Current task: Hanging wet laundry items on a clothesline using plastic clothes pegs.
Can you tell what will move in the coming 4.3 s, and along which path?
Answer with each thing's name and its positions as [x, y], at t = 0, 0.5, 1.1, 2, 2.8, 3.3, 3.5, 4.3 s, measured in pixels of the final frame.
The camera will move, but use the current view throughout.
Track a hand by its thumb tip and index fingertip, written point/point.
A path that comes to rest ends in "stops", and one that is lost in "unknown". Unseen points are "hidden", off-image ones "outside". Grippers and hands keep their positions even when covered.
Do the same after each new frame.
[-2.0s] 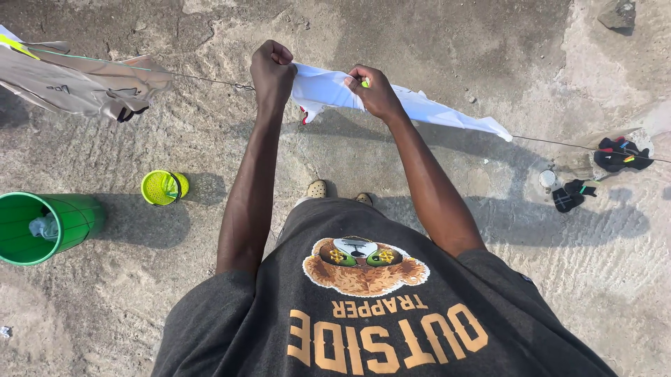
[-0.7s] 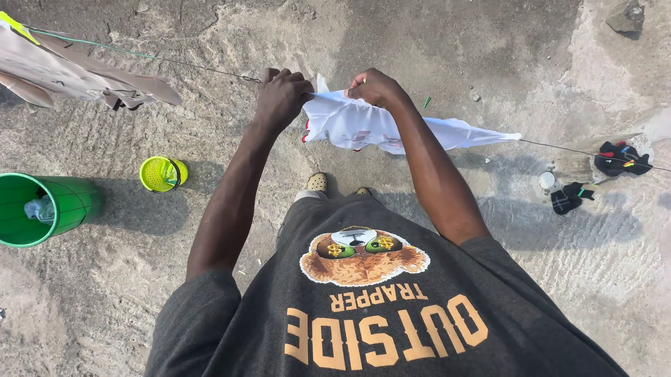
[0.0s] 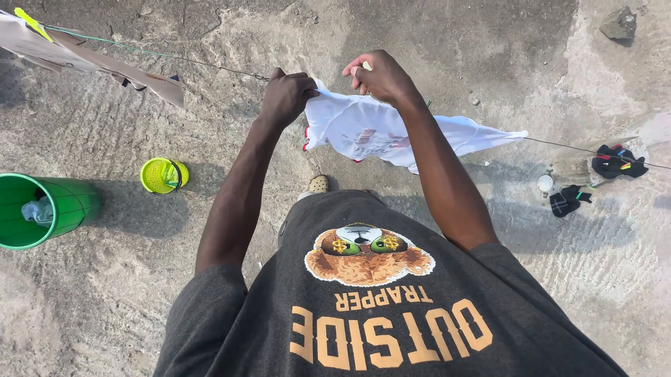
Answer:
white shirt with red trim: [383, 128] [386, 117] [406, 115] [389, 121] [384, 124] [393, 123] [401, 120] [409, 127]
neon yellow clothes peg: hidden [340, 78] [335, 98] [350, 102] [331, 86] [330, 86] hidden hidden
pale yellow-green clothes peg: [366, 66] [357, 62] [358, 72] hidden [353, 70] [350, 70] [342, 81] hidden
left hand: [316, 92]/[313, 92] [326, 86]/[322, 86] [327, 85]/[325, 86] [332, 86]/[328, 88] [329, 87]/[328, 88] [331, 87]/[330, 89] [332, 86]/[329, 90] [335, 89]/[334, 89]
right hand: [356, 72]/[349, 76] [335, 74]/[338, 66] [331, 80]/[344, 77] [333, 81]/[342, 90] [344, 89]/[345, 82] [342, 73]/[345, 73] [335, 78]/[341, 77] [340, 84]/[350, 93]

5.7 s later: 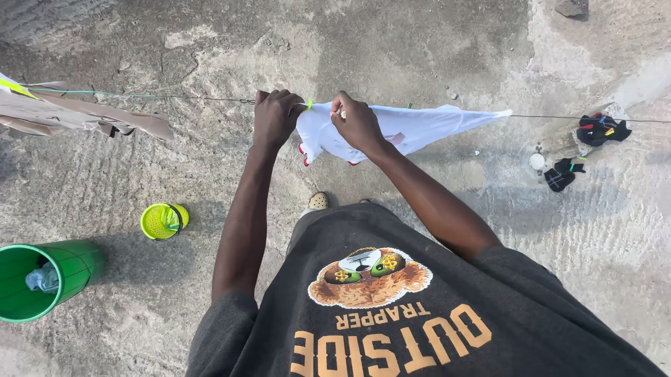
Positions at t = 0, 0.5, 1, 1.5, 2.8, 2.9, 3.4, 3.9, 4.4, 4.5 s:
white shirt with red trim: [390, 128] [386, 129] [381, 122] [373, 128] [363, 133] [362, 132] [357, 120] [359, 122] [346, 134] [343, 131]
pale yellow-green clothes peg: [343, 113] [414, 121] [413, 98] hidden hidden [380, 109] [374, 105] stops
left hand: [305, 109]/[302, 107] [363, 109]/[370, 95] [378, 107]/[377, 104] [373, 107]/[371, 105] [365, 112]/[365, 112] [366, 112]/[365, 110] [289, 124]/[281, 111] [266, 106]/[263, 107] [284, 152]/[270, 142] [293, 162]/[285, 150]
right hand: [330, 118]/[337, 112] [415, 93]/[397, 99] [404, 95]/[400, 97] [377, 96]/[380, 102] [371, 107]/[375, 117] [369, 110]/[375, 118] [429, 139]/[436, 136] [459, 119]/[458, 118] [445, 139]/[446, 134] [441, 145]/[440, 141]

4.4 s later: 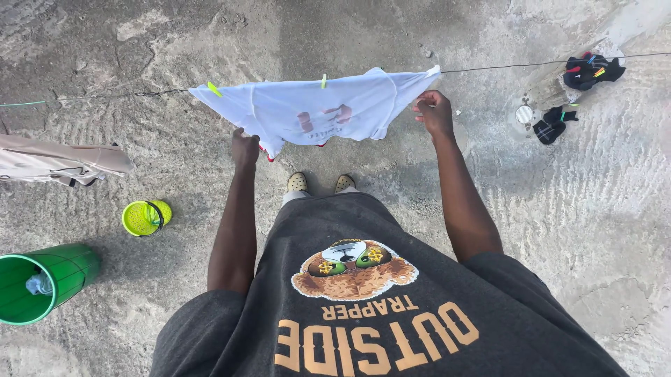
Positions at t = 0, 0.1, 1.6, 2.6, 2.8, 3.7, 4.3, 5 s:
white shirt with red trim: [318, 109] [314, 107] [339, 70] [418, 71] stops
pale yellow-green clothes peg: [323, 81] [323, 81] [354, 47] [359, 29] [359, 29] [359, 29] hidden hidden
left hand: [256, 137]/[241, 128] [267, 146]/[258, 135] [330, 49]/[331, 48] [313, 106]/[322, 91] [302, 117]/[306, 103] [217, 264]/[211, 252] [227, 295]/[216, 288] [211, 317]/[199, 310]
right hand: [419, 101]/[420, 95] [416, 107]/[415, 104] [350, 46]/[350, 43] [358, 61]/[371, 27] [342, 85]/[339, 74] [244, 240]/[241, 238] [241, 263]/[240, 263] [210, 284]/[210, 283]

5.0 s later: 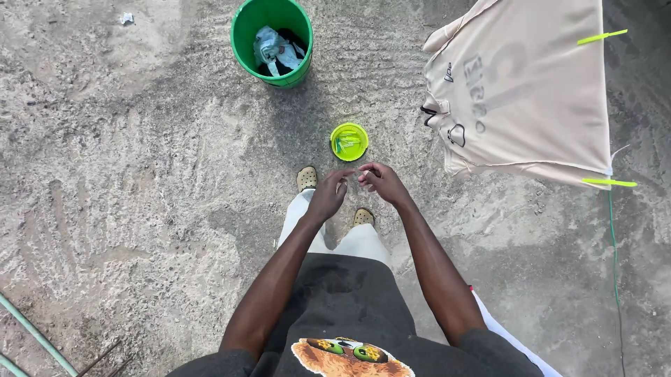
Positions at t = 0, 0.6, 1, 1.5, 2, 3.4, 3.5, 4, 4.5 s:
small yellow peg basket: [349, 141] [349, 141] [349, 141] [338, 77] [343, 79] [340, 73] stops
bunch of green and white clothes pegs: [339, 145] [339, 145] [339, 145] [339, 145] [327, 77] [340, 69] [341, 70] [349, 79] [347, 77]
left hand: [346, 182]/[352, 169] [315, 105]/[319, 97] [320, 101]/[320, 94] [323, 106]/[315, 103] [326, 110]/[321, 110] [317, 134]/[318, 132] [318, 135]/[319, 133] stops
right hand: [366, 171]/[361, 168] [336, 107]/[335, 105] [336, 102]/[336, 94] [340, 106]/[336, 90] [334, 117]/[336, 115] [351, 107]/[351, 110] [353, 110]/[353, 112] [360, 116]/[364, 118] [357, 111]/[363, 116]

